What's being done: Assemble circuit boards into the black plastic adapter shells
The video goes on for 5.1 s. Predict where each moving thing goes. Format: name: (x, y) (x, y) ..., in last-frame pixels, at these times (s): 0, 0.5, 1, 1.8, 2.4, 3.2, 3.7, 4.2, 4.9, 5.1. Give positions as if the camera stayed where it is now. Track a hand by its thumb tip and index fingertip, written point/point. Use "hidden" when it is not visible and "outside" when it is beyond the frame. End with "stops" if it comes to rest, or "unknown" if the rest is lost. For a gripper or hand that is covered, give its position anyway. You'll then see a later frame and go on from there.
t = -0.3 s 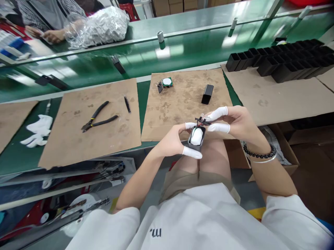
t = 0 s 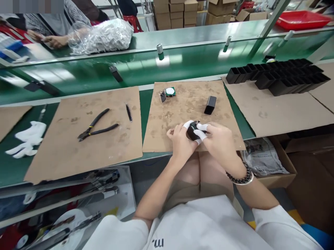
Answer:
black adapter shell: (193, 133) (193, 123) (190, 132) (186, 149) (179, 125) (192, 55) stops
black adapter shell: (210, 105) (210, 105) (210, 105) (210, 105) (210, 105) (210, 105) (210, 105) (212, 102) (199, 125) (208, 136)
green circuit board with plug cap: (269, 59) (269, 59) (269, 59) (269, 59) (269, 59) (244, 89) (228, 108) (238, 114) (229, 144) (235, 149)
left hand: (197, 136)/(193, 123) (165, 138)/(161, 131) (195, 149)/(182, 125) (185, 144)/(185, 133) (175, 127)/(181, 128) (191, 136)/(191, 133) (205, 126)/(202, 109) (210, 112)/(214, 106) (209, 133)/(199, 117) (215, 146)/(209, 124)
right hand: (197, 132)/(195, 132) (200, 130)/(199, 122) (197, 131)/(198, 130) (198, 152)/(197, 142) (181, 126)/(175, 118) (221, 67)/(228, 64) (236, 110)/(233, 107) (229, 119)/(231, 120) (227, 150)/(230, 138) (227, 162)/(239, 139)

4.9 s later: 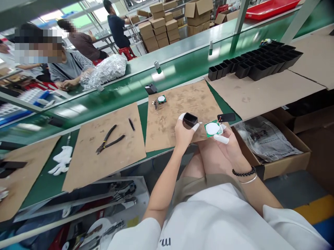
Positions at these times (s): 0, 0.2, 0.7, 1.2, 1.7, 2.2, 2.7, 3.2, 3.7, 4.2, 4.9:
black adapter shell: (189, 121) (195, 127) (195, 141) (193, 141) (192, 142) (192, 144) (191, 145) (192, 147) (191, 149) (190, 150) (190, 138)
green circuit board with plug cap: (213, 129) (215, 131) (197, 153) (185, 158) (189, 154) (188, 153) (186, 152) (188, 154) (190, 154) (192, 153) (182, 132)
left hand: (199, 125)/(187, 114) (202, 133)/(193, 117) (204, 150)/(203, 127) (208, 154)/(203, 126) (208, 155)/(203, 127) (208, 155)/(205, 127) (208, 156)/(205, 129) (206, 160)/(203, 131) (206, 162)/(202, 134) (203, 164)/(199, 135) (192, 143)/(192, 126)
right hand: (211, 134)/(215, 125) (206, 141)/(214, 122) (205, 154)/(206, 133) (203, 158)/(205, 126) (205, 157)/(214, 130) (204, 155)/(213, 133) (202, 159)/(207, 132) (202, 159)/(205, 137) (201, 166)/(204, 141) (198, 167)/(199, 144) (199, 128)/(191, 119)

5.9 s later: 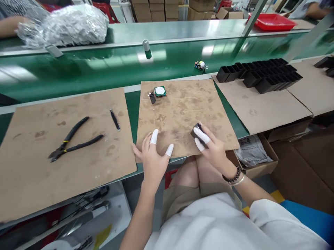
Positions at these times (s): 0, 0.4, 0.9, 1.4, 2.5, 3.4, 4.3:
black adapter shell: (197, 132) (198, 128) (198, 146) (198, 146) (188, 159) (179, 207) (213, 85)
green circuit board with plug cap: (200, 66) (200, 66) (200, 66) (200, 66) (200, 66) (200, 66) (114, 70)
left hand: (168, 144)/(158, 131) (171, 144)/(163, 132) (209, 159)/(199, 135) (201, 157)/(195, 137) (178, 163)/(183, 157) (161, 219)/(171, 206) (132, 151)/(129, 144)
right hand: (203, 138)/(198, 125) (200, 136)/(196, 125) (203, 144)/(196, 145) (209, 147)/(207, 139) (199, 161)/(196, 162) (207, 205)/(199, 214) (127, 82)/(129, 71)

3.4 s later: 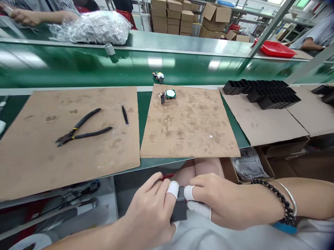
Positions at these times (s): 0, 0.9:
black adapter shell: (178, 206) (221, 94)
green circuit board with plug cap: (158, 76) (136, 69)
left hand: (162, 213)/(174, 201) (137, 146)/(135, 139)
right hand: (208, 206)/(201, 213) (141, 80)/(144, 71)

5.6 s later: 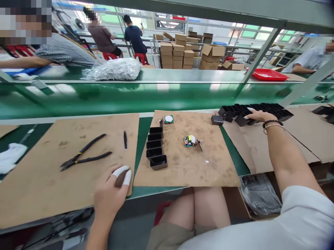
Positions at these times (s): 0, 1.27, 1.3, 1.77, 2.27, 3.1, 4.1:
left hand: (128, 171)/(128, 167) (131, 170)/(128, 163) (132, 170)/(128, 161) (168, 165)/(144, 144) (175, 161)/(151, 142) (168, 161)/(162, 147) (198, 188)/(203, 176)

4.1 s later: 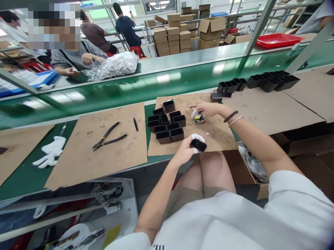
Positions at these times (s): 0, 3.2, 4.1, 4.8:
green circuit board with plug cap: hidden hidden (232, 190) (210, 157)
black adapter shell: (198, 145) (216, 182) (214, 179) (203, 156)
left hand: (199, 152)/(203, 143) (241, 210)/(234, 168) (234, 205)/(224, 163) (218, 174)/(209, 143)

